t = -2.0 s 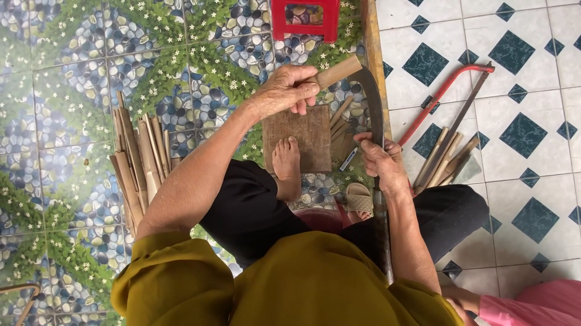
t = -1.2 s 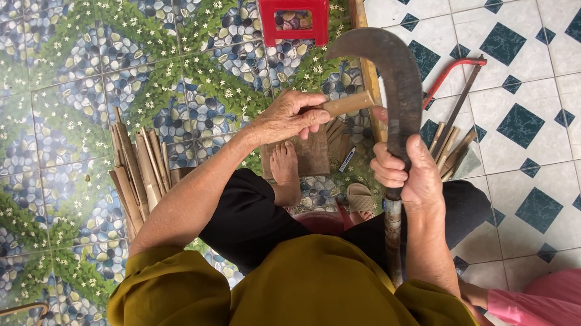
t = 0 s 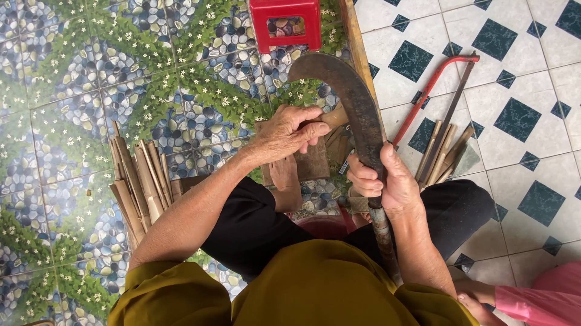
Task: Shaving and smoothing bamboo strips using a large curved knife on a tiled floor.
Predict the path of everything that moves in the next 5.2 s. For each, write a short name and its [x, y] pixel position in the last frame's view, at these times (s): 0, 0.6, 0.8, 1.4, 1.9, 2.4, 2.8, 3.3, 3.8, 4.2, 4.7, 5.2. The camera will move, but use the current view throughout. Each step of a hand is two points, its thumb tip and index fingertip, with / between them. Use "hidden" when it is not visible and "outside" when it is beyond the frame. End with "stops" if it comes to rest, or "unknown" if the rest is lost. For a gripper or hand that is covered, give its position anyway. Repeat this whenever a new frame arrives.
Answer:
short flat bamboo strip: [307, 130] [312, 134] [312, 135] [319, 139] [322, 142] [324, 145] [327, 147] [328, 154] [324, 152] [327, 149] [330, 150] [331, 155]
left hand: [328, 126]/[324, 134] [334, 130]/[328, 137] [336, 129]/[331, 139] [342, 134]/[339, 142] [347, 141]/[341, 147] [349, 140]/[346, 141] [351, 146]/[346, 152] [352, 153]/[347, 159] [352, 153]/[340, 160] [351, 147]/[347, 155] [352, 146]/[350, 153] [354, 156]/[351, 162]
right hand: [393, 143]/[369, 172] [383, 144]/[349, 133] [392, 134]/[368, 170] [397, 132]/[375, 173] [399, 130]/[377, 173] [401, 131]/[378, 173] [400, 135]/[372, 174] [389, 146]/[349, 161] [390, 148]/[348, 162] [397, 140]/[375, 179] [397, 139]/[370, 175] [390, 149]/[349, 161]

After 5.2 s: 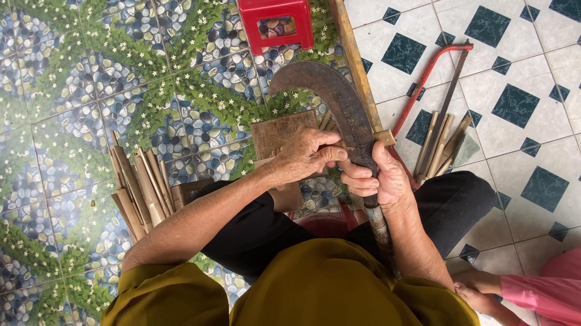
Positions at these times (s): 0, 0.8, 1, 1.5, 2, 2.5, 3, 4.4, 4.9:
large curved knife with long wooden handle: [370, 198] [378, 196] [351, 183] [343, 169] [375, 181] [342, 171] [382, 170] [347, 189] [350, 191]
short flat bamboo strip: [324, 151] [315, 133] [309, 133] [297, 139] [296, 138] [296, 137] [288, 140] stops
left hand: [347, 151]/[345, 157] [328, 134]/[330, 123] [327, 126]/[330, 135] [315, 133]/[318, 139] [313, 136]/[319, 123] [304, 137]/[304, 148] [304, 140]/[308, 137] [326, 129]/[327, 129] [329, 136]/[329, 125]
right hand: [382, 141]/[342, 156] [372, 162]/[386, 110] [324, 168]/[352, 114] [314, 153]/[325, 120] [361, 128]/[387, 89] [305, 166]/[359, 107] [365, 123]/[378, 97] [332, 164]/[333, 126] [338, 165]/[333, 128]

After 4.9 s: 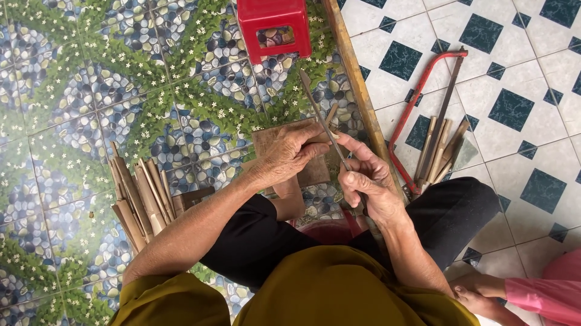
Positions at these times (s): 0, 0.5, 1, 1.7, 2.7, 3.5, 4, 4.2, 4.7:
large curved knife with long wooden handle: [357, 201] [353, 201] [356, 190] [347, 190] [340, 193] [365, 193] [360, 177] [362, 174] [353, 176]
short flat bamboo strip: [292, 152] [293, 153] [293, 153] [291, 155] [294, 154] [287, 118] [292, 144] [294, 141] [294, 134]
left hand: [334, 146]/[334, 135] [328, 141]/[329, 132] [316, 145]/[317, 143] [307, 132]/[325, 118] [292, 103]/[312, 102] [308, 106]/[312, 104] [325, 139]/[322, 136] [321, 138]/[321, 131] [322, 129]/[321, 118]
right hand: [345, 176]/[338, 138] [333, 169]/[329, 132] [328, 154]/[321, 158] [330, 158]/[334, 152] [328, 176]/[322, 178] [356, 192]/[353, 194] [351, 183]/[360, 166] [354, 178]/[361, 155] [348, 185]/[352, 159]

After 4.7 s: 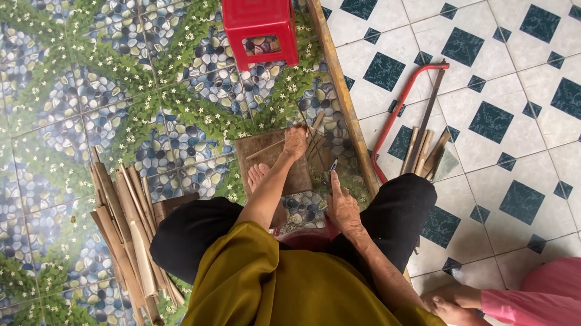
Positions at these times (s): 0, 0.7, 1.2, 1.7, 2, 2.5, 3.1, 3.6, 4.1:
large curved knife with long wooden handle: [334, 188] [333, 196] [335, 195] [337, 191] [340, 186] [341, 200] [342, 188] [341, 195] [343, 194]
right hand: [329, 197]/[334, 171] [329, 203]/[333, 176] [329, 204]/[334, 177] [329, 197]/[335, 170] [333, 190]/[339, 165] [334, 211]/[339, 184] [338, 195]/[345, 169] [335, 205]/[341, 180] [336, 203]/[343, 177]

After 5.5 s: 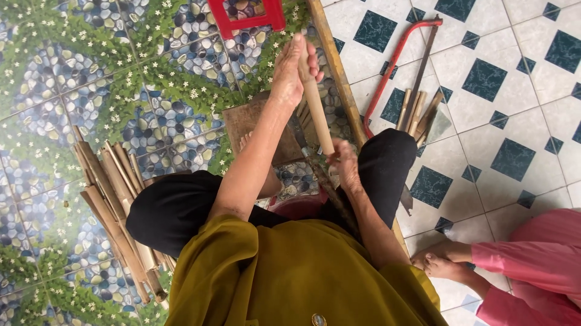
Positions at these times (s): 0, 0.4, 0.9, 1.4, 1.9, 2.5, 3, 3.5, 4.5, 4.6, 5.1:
large curved knife with long wooden handle: [313, 163] [313, 163] [320, 169] [320, 173] [316, 168] [317, 167] [319, 169] [325, 135] [369, 38] [369, 33] [355, 65]
short flat bamboo strip: [314, 98] [334, 110] [429, 93] [433, 135] [434, 129] stops
left hand: [300, 38]/[314, 51] [304, 65]/[316, 68] [322, 153]/[319, 153] [322, 148]/[317, 155] [317, 149]/[312, 155] [318, 149]/[312, 155] [319, 149]/[313, 154] [324, 103]/[319, 111] [364, 105]/[370, 104] [366, 105]/[368, 104] [359, 120]/[353, 119]
right hand: [344, 143]/[329, 141] [357, 147]/[351, 152] [403, 139]/[396, 136] [419, 162]/[416, 161] [424, 148]/[422, 148] [437, 156]/[424, 164] [430, 169]/[419, 174] [386, 194]/[382, 184] [346, 144]/[354, 155] [349, 139]/[356, 148] [344, 146]/[347, 152]

